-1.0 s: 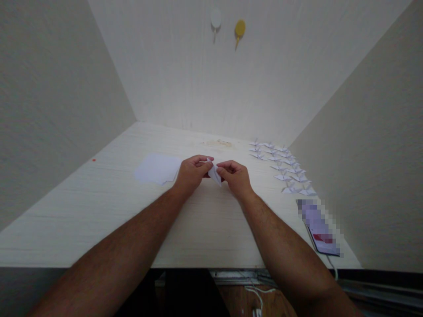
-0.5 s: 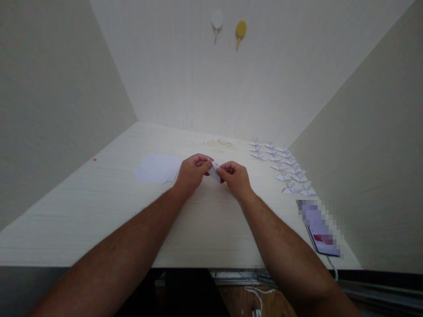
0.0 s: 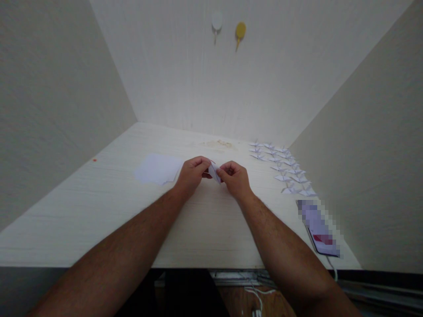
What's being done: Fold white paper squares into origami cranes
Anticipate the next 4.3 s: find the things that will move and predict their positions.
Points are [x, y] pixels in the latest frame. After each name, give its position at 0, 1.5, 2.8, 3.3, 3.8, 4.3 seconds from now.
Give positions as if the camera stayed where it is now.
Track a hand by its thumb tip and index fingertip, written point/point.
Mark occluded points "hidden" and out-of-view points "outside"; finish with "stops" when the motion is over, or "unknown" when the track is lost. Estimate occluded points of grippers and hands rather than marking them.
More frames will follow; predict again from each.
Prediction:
partly folded white paper crane: [214, 172] [215, 178] [216, 179] [216, 179] [216, 180] [215, 182]
left hand: [212, 162]/[212, 167] [212, 165]/[211, 167] [213, 168]/[211, 168] stops

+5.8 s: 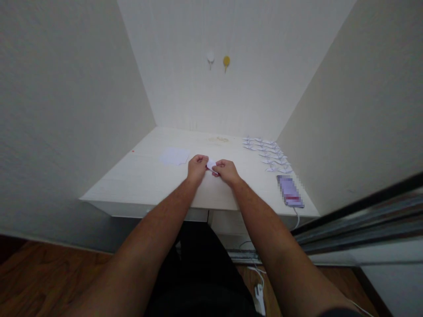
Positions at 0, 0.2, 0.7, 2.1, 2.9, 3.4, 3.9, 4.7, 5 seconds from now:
partly folded white paper crane: [211, 166] [213, 174] [214, 176] [216, 170] [219, 160] [217, 157] stops
left hand: [209, 157]/[207, 159] [213, 169]/[209, 171] [215, 172]/[209, 177] [220, 165]/[212, 166] [220, 152]/[215, 155] [217, 153]/[214, 155] [216, 150]/[214, 154] [215, 151]/[213, 153] [216, 152]/[215, 151]
right hand: [211, 168]/[215, 166] [213, 175]/[216, 173] [212, 178]/[216, 180] [213, 162]/[218, 167] [218, 151]/[219, 155] [217, 152]/[220, 157] [216, 155]/[218, 159] stops

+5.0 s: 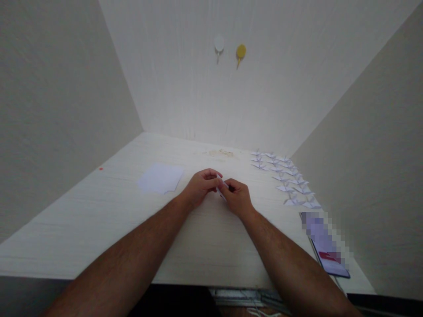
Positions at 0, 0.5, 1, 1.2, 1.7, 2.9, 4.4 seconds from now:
partly folded white paper crane: [221, 188] [220, 186] [220, 183] [221, 186] [220, 180] [224, 176] [222, 182]
left hand: [223, 181]/[221, 178] [222, 179]/[218, 179] [217, 169]/[217, 175] [225, 183]/[219, 183] [222, 175]/[215, 177] [222, 180]/[219, 176] [218, 183]/[220, 174]
right hand: [219, 183]/[220, 192] [219, 185]/[220, 191] [219, 185]/[220, 192] [218, 183]/[221, 192] [219, 184]/[222, 185] [229, 179]/[231, 171] [223, 183]/[228, 180]

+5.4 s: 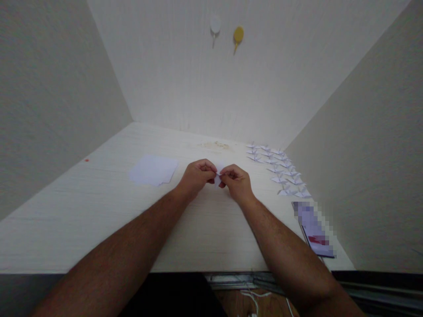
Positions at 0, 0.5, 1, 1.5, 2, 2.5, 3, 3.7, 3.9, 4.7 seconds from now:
left hand: [217, 175]/[215, 172] [219, 172]/[215, 170] [220, 172]/[218, 164] [221, 174]/[217, 163] [220, 171]/[217, 164] [221, 169]/[218, 167] [222, 171]/[220, 167] [222, 173]/[218, 171] stops
right hand: [221, 176]/[222, 175] [224, 176]/[222, 175] [220, 172]/[223, 175] [220, 173]/[223, 177] [220, 173]/[222, 176] [221, 173]/[221, 173] [221, 172]/[221, 171] [227, 169]/[227, 168] [227, 172]/[224, 171] [223, 174]/[224, 176]

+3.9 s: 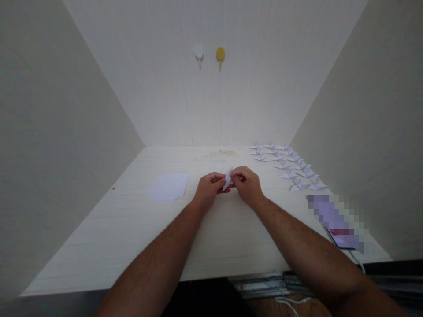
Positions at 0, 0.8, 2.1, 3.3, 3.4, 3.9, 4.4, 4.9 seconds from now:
left hand: [229, 179]/[225, 179] [227, 178]/[223, 180] [231, 183]/[230, 176] [228, 184]/[232, 176] [227, 184]/[232, 176] [227, 184]/[229, 170] [226, 178]/[223, 166] [230, 179]/[226, 168]
right hand: [234, 176]/[231, 176] [230, 179]/[232, 181] [226, 181]/[226, 178] [231, 181]/[232, 178] [231, 182]/[231, 179] [233, 178]/[228, 177] [222, 185]/[225, 174] [234, 172]/[233, 174]

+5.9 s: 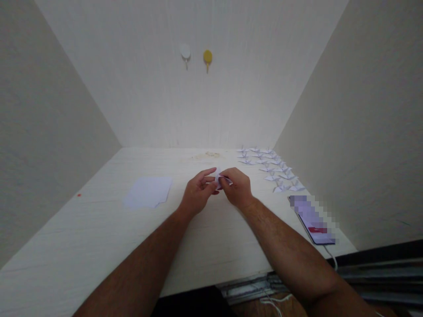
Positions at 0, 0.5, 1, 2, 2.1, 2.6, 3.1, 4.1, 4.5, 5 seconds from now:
partly folded white paper crane: [219, 179] [218, 179] [219, 179] [216, 183] [216, 183] [216, 185] [216, 185] [213, 183] stops
left hand: [219, 182]/[216, 169] [220, 183]/[221, 177] [219, 183]/[221, 179] [213, 181]/[213, 175] [213, 181]/[214, 180] [215, 183]/[216, 183] [217, 181]/[219, 179] [212, 182]/[212, 177] [210, 180]/[210, 173] [212, 180]/[209, 173]
right hand: [222, 177]/[219, 179] [222, 180]/[217, 181] [223, 179]/[219, 178] [225, 181]/[218, 178] [224, 180]/[218, 178] [221, 180]/[218, 179] [221, 181]/[218, 179] [218, 180]/[217, 177] [217, 180]/[217, 179] [215, 181]/[217, 182]

